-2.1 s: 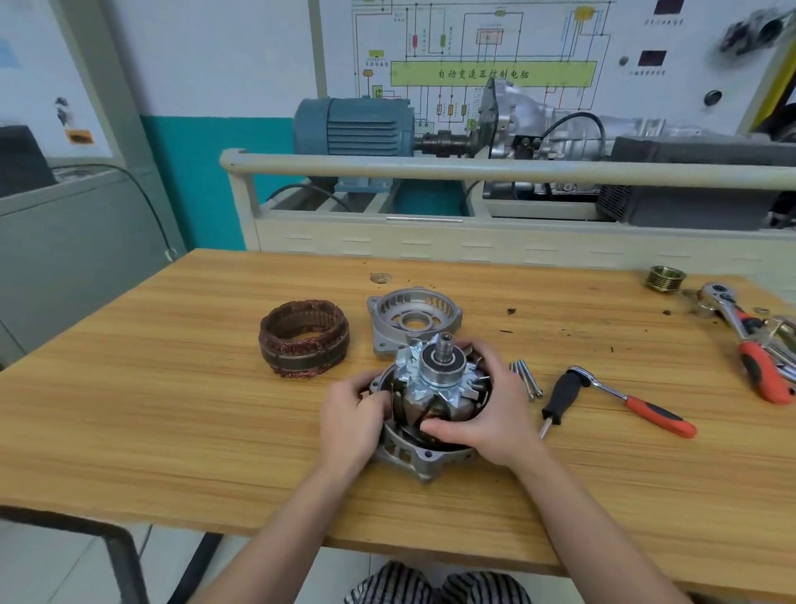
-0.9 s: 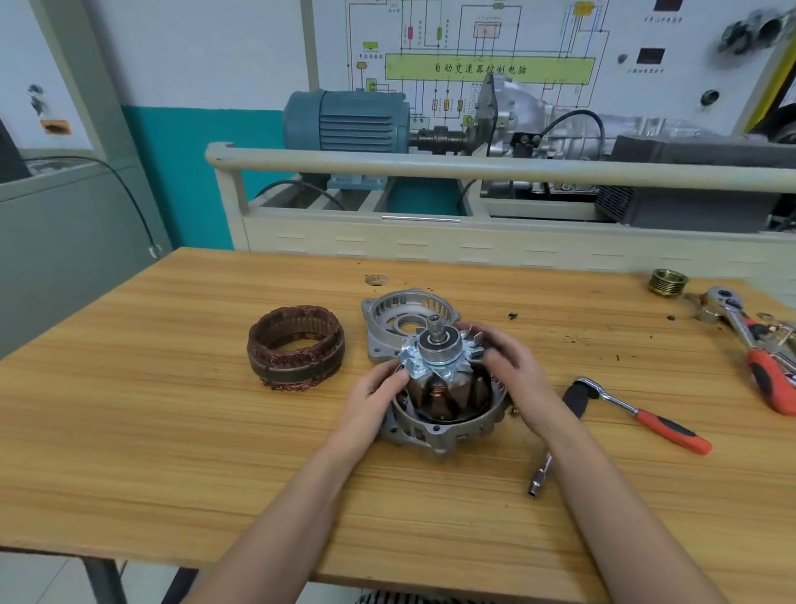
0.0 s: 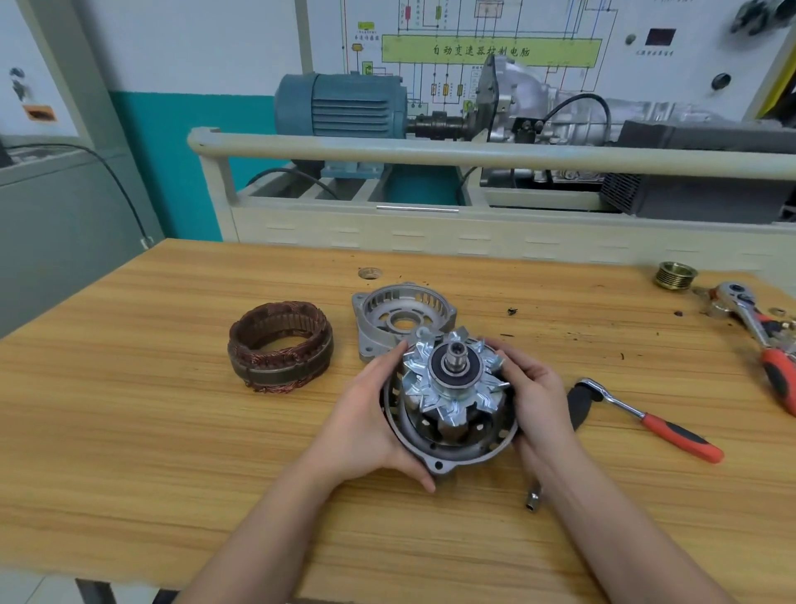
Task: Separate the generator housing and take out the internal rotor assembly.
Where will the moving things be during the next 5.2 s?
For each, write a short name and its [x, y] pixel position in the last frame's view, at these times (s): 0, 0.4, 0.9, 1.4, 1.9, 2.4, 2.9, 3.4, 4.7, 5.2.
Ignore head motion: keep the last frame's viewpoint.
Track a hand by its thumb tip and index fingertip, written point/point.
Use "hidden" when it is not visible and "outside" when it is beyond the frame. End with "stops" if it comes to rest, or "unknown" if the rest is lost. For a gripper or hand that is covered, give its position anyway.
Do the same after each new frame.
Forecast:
generator housing half with rotor assembly: [450, 403] [451, 407] [465, 397] [457, 402] [454, 402] [452, 386] [449, 386] [450, 385] [449, 392] [450, 397]
left hand: [436, 489]/[417, 341] [447, 486]/[418, 344] [479, 473]/[425, 327] [469, 470]/[422, 320] [465, 468]/[429, 336] [461, 439]/[418, 334] [380, 349]/[394, 371] [381, 354]/[393, 358] [388, 352]/[403, 346] [387, 357]/[403, 345]
right hand: [487, 355]/[474, 347] [485, 361]/[471, 352] [489, 368]/[481, 355] [491, 362]/[481, 349] [488, 362]/[479, 352] [489, 367]/[466, 355] [486, 367]/[466, 347] [486, 369]/[464, 347] stops

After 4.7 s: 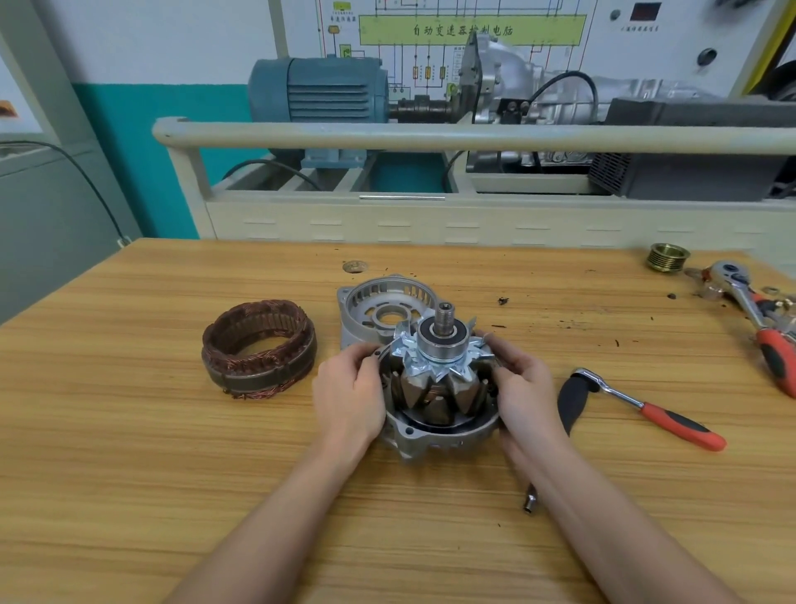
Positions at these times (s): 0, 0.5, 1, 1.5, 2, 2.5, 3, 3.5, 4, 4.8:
generator housing half with rotor assembly: [439, 390] [440, 395] [444, 398] [443, 401] [443, 404] [437, 406] [437, 392] [444, 403] [445, 409] [450, 422]
left hand: [373, 350]/[389, 343] [372, 356]/[389, 342] [375, 358]/[388, 347] [380, 356]/[393, 346] [380, 357]/[396, 349] [379, 358]/[397, 350] [371, 359]/[390, 354] [378, 357]/[390, 343] [380, 359]/[393, 346] [390, 373]/[402, 349]
right hand: [481, 366]/[470, 331] [482, 367]/[468, 332] [487, 371]/[469, 342] [414, 373]/[425, 316] [434, 382]/[414, 316] [447, 371]/[396, 323] [407, 359]/[414, 307] [436, 379]/[397, 317] [454, 394]/[405, 336] [436, 436]/[456, 360]

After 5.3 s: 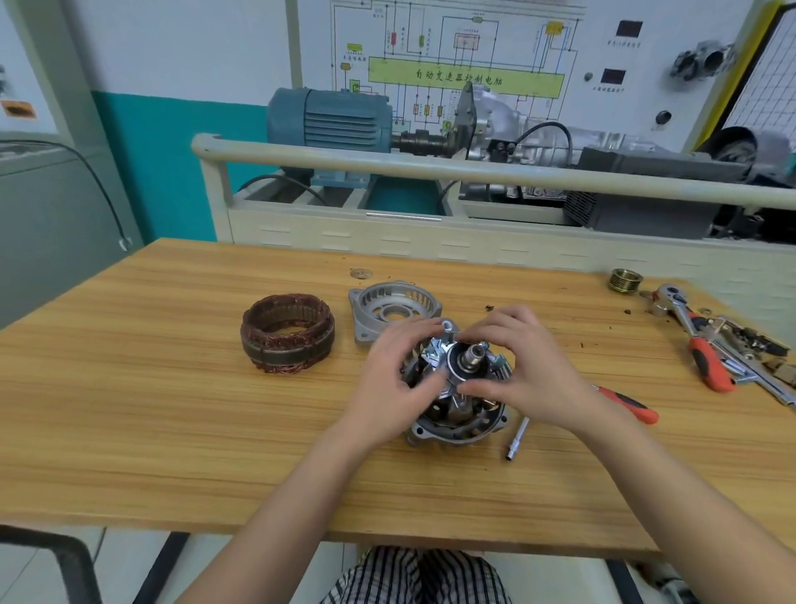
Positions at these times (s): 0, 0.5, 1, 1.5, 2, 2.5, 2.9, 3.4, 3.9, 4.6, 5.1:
left hand: [447, 365]/[450, 323] [474, 386]/[459, 333] [481, 406]/[457, 326] [492, 411]/[450, 325] [500, 428]/[460, 323] [487, 424]/[460, 329] [487, 423]/[460, 329] [454, 404]/[443, 324] [426, 353]/[401, 338] [426, 345]/[408, 340] [416, 343]/[410, 357]
right hand: [453, 387]/[451, 333] [467, 389]/[462, 333] [467, 384]/[462, 332] [465, 359]/[471, 348] [471, 378]/[473, 329] [464, 399]/[467, 330] [468, 403]/[465, 330] [470, 421]/[474, 311] [478, 419]/[460, 330] [475, 404]/[464, 339] [493, 375]/[486, 317]

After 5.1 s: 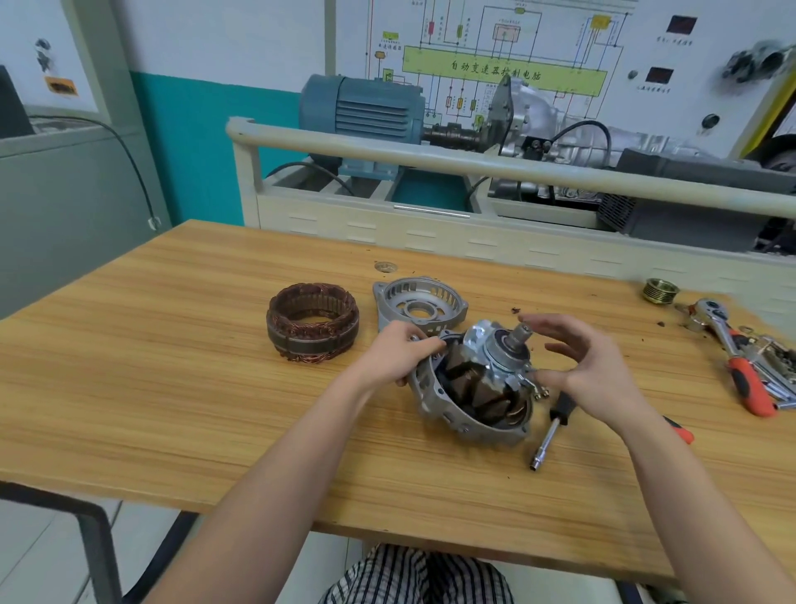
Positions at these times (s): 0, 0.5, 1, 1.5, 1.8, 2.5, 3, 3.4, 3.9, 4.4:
generator housing half with rotor assembly: [480, 385] [471, 380] [462, 388] [457, 388] [456, 387] [454, 386] [456, 390] [457, 387] [454, 385] [468, 393]
left hand: [442, 341]/[435, 355] [433, 339]/[432, 352] [420, 344]/[427, 348] [417, 346]/[423, 348] [415, 347]/[423, 349] [411, 348]/[420, 353] [414, 347]/[421, 349] [405, 332]/[414, 351] [405, 330]/[414, 344] [415, 344]/[435, 338]
right hand: [523, 380]/[519, 321] [471, 391]/[517, 331] [506, 380]/[507, 337] [485, 389]/[514, 324] [449, 392]/[482, 315] [477, 392]/[505, 326] [513, 341]/[478, 340] [517, 343]/[478, 343] [508, 340]/[483, 341] [514, 357]/[492, 345]

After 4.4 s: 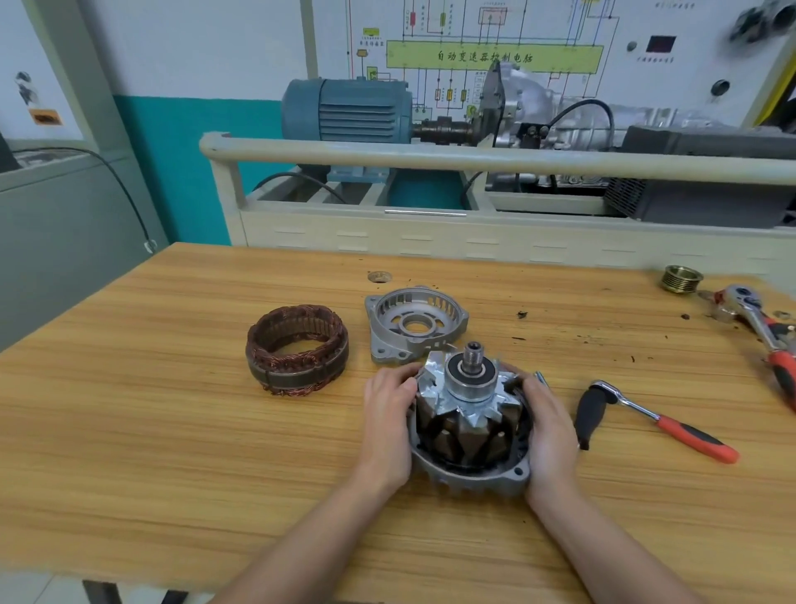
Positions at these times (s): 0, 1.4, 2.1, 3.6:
generator housing half with rotor assembly: [470, 426] [463, 412] [457, 395] [460, 402]
left hand: [405, 375]/[429, 362] [412, 356]/[433, 364] [404, 353]/[441, 359] [401, 361]/[408, 342]
right hand: [522, 378]/[494, 369] [510, 389]/[493, 362] [514, 380]/[495, 353] [508, 384]/[496, 352]

